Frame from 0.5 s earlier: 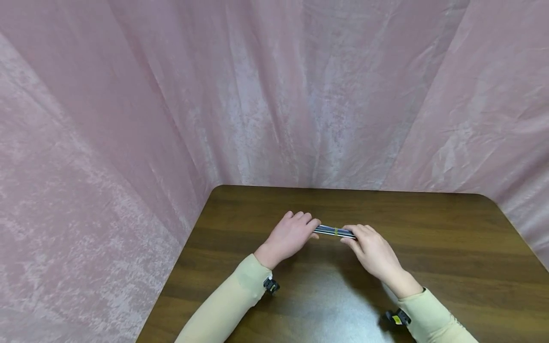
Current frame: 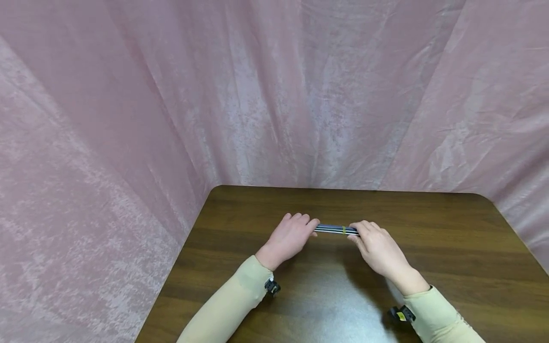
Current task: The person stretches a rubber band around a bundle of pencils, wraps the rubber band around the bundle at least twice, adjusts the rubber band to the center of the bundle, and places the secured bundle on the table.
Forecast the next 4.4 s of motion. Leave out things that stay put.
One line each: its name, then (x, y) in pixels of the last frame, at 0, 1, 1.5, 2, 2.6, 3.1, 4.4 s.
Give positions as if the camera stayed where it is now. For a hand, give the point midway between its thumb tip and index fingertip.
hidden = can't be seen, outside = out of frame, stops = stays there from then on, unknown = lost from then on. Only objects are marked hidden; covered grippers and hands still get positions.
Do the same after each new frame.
bundle of dark striped pencils: (328, 229) (327, 236) (326, 237) stops
yellow rubber band: (345, 230) (343, 236) (342, 239) (341, 242) (338, 239) stops
left hand: (313, 230) (319, 236) (315, 237) (315, 240) (313, 238) (316, 241) (318, 242)
right hand: (346, 233) (332, 238) (338, 241) (331, 242) (335, 241) (330, 242) (326, 244)

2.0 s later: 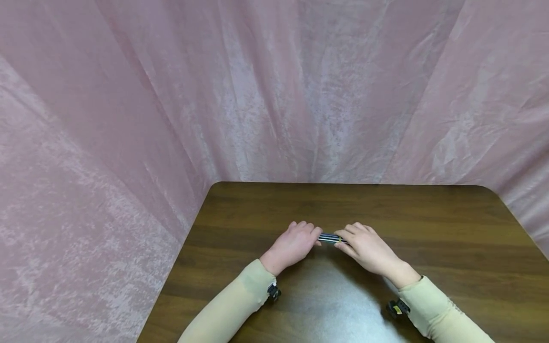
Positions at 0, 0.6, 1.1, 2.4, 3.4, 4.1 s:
yellow rubber band: (341, 239) (338, 236) (338, 239) (335, 238) (333, 235) (332, 233)

